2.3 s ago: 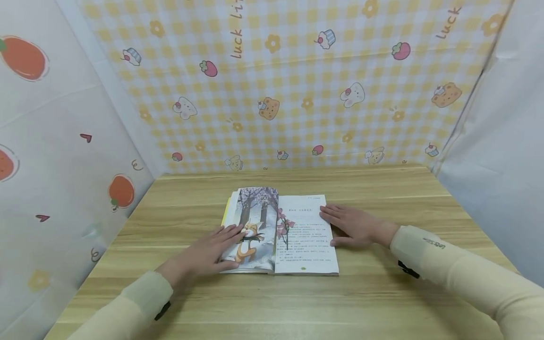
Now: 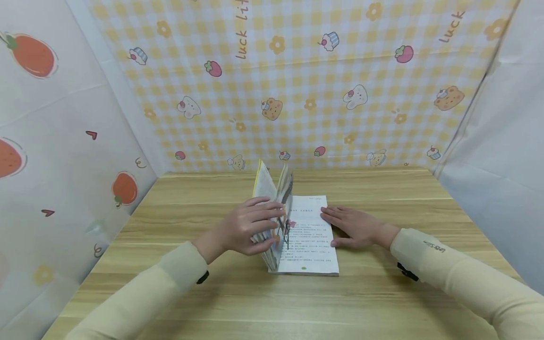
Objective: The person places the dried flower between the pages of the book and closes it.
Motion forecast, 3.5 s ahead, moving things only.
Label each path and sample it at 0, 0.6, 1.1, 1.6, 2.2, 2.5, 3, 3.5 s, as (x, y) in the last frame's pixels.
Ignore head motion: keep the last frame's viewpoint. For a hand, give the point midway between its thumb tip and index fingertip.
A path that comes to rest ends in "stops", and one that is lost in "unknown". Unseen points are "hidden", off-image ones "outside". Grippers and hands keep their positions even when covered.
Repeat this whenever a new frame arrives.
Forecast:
yellow-covered illustrated book: (291, 230) (300, 227) (302, 227) (304, 229) stops
left hand: (275, 235) (297, 235) (299, 258) (290, 260) stops

